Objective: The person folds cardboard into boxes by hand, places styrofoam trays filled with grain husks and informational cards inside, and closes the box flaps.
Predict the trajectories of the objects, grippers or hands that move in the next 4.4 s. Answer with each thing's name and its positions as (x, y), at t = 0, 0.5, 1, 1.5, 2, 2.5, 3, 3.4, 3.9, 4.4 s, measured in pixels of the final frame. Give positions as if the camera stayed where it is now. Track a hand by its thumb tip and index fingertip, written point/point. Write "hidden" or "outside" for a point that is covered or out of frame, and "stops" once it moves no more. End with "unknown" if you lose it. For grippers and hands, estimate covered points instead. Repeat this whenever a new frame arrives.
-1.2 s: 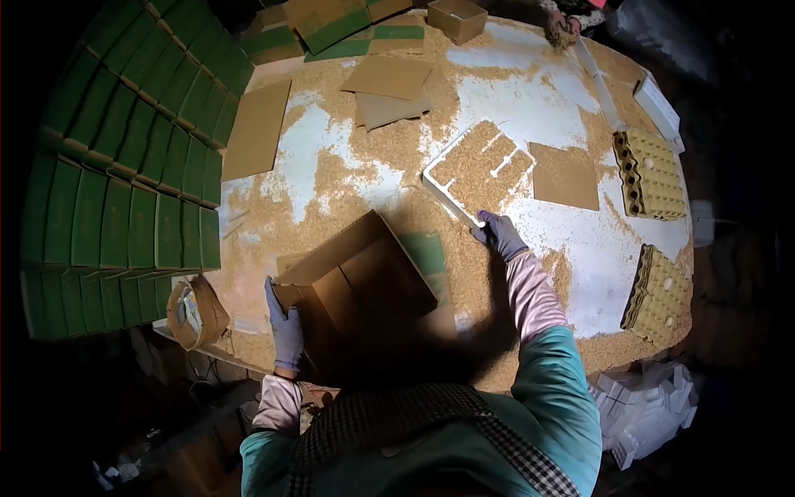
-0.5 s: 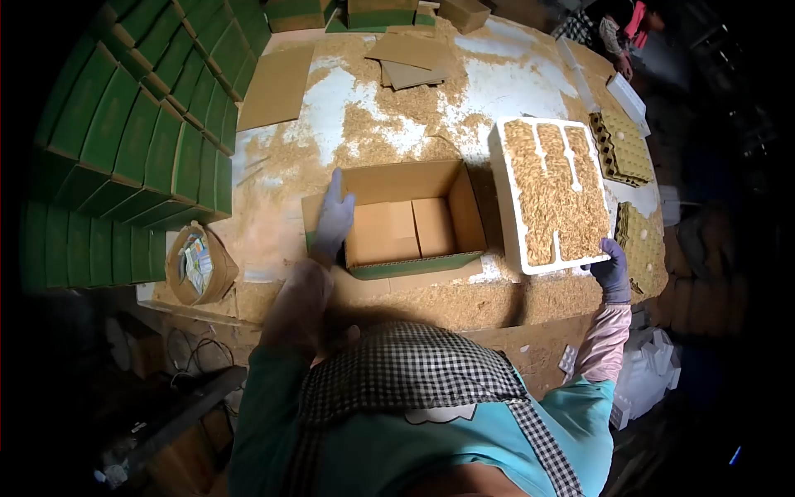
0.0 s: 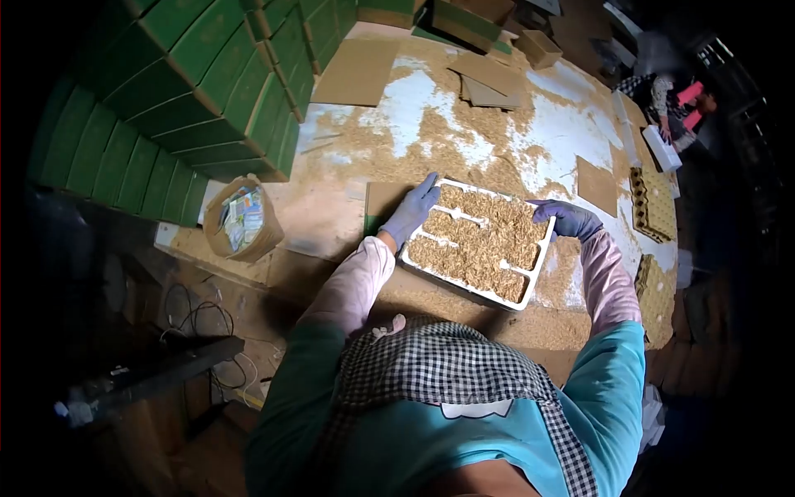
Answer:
green and brown cardboard box: (453, 283) (453, 283) (453, 283) (453, 283) (453, 283) (453, 283) (453, 283) (469, 245) (424, 238) (242, 209)
brown bag of cards: (242, 219) (261, 213) (368, 125) (375, 132) stops
brown cardboard sheet: (596, 185) (596, 185) (600, 182) (592, 188) (558, 171) (482, 246) (455, 252) (230, 207) stops
green and brown cardboard box: (383, 211) (383, 211) (383, 211) (383, 211) (383, 211) (383, 211) (383, 211) (383, 211) (383, 211) (436, 230)
left hand: (434, 191)/(438, 178) (294, 230)/(289, 221) (377, 151)/(378, 147) (373, 146)/(367, 139) (486, 224)/(491, 214) (540, 356)/(563, 314) (445, 233)/(441, 193) (415, 222)/(408, 208) (390, 245)/(377, 213) (364, 290)/(356, 259)
right hand: (538, 227)/(527, 214) (499, 228)/(498, 211) (578, 180)/(585, 181) (581, 198)/(581, 199) (596, 235)/(598, 215) (539, 279)/(533, 269) (478, 261)/(480, 221) (544, 245)/(553, 231) (464, 249)/(473, 232) (390, 233)/(401, 201)

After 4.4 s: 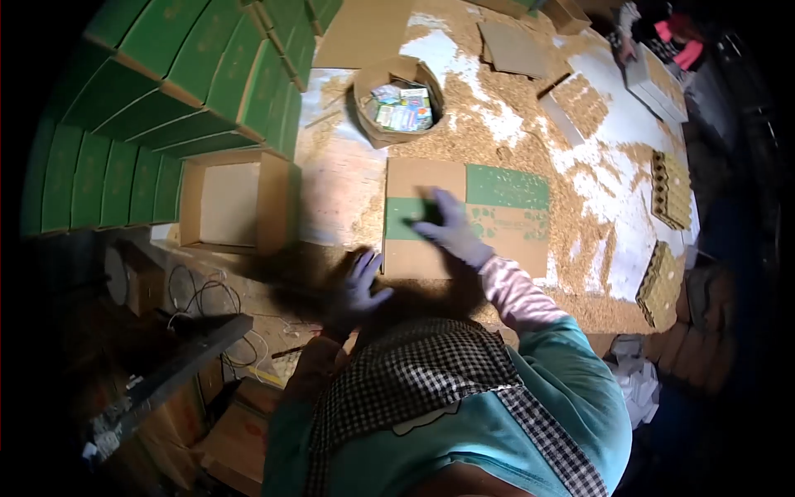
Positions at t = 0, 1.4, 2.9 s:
green and brown cardboard box: (466, 220) (465, 208) (436, 238)
styrofoam tray of grain husks: (574, 108) (574, 108) (591, 149)
left hand: (390, 289)/(380, 255) (488, 245)/(501, 217) (428, 223)/(420, 183)
right hand: (418, 227)/(429, 189) (605, 265)/(616, 244) (603, 182)/(592, 185)

